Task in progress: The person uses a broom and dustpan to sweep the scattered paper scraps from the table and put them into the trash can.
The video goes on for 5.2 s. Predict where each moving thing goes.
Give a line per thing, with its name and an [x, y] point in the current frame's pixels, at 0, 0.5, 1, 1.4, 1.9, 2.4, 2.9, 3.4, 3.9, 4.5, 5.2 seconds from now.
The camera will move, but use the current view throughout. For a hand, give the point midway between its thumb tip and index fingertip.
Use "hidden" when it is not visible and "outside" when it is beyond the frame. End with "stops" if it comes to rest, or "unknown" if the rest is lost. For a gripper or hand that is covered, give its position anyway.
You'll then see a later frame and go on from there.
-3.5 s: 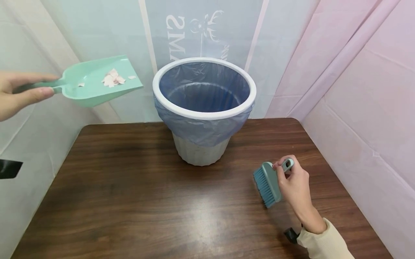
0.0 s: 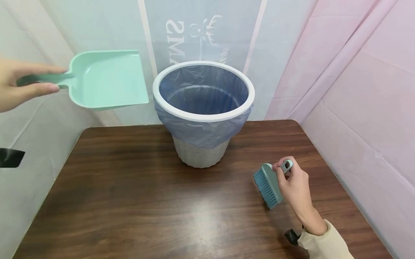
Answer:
mint green dustpan: [106, 79] [86, 111] [92, 153] [114, 171] [140, 186] [163, 199] [180, 201] [187, 204] [194, 201] [199, 202] [199, 196]
small hand broom with blue bristles: [270, 183] [271, 184] [270, 184] [271, 184] [271, 184] [271, 184] [271, 184] [271, 185] [259, 184] [219, 198] [212, 198]
left hand: [59, 75] [39, 110] [52, 154] [79, 174] [112, 188] [140, 199] [158, 202] [165, 205] [173, 203] [183, 202] [185, 202]
right hand: [283, 167] [283, 168] [283, 168] [283, 168] [284, 168] [284, 168] [283, 169] [280, 171] [265, 177] [216, 217] [194, 232]

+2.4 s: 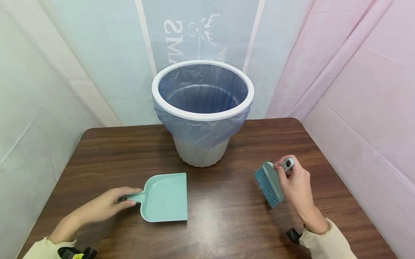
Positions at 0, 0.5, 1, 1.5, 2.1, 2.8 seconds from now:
mint green dustpan: [164, 198] [181, 200] [187, 203] [194, 200] [200, 201] [199, 195]
small hand broom with blue bristles: [271, 182] [272, 182] [271, 183] [259, 182] [219, 196] [212, 197]
left hand: [140, 198] [159, 201] [166, 204] [174, 202] [183, 201] [186, 201]
right hand: [284, 166] [283, 167] [280, 169] [265, 175] [216, 216] [195, 231]

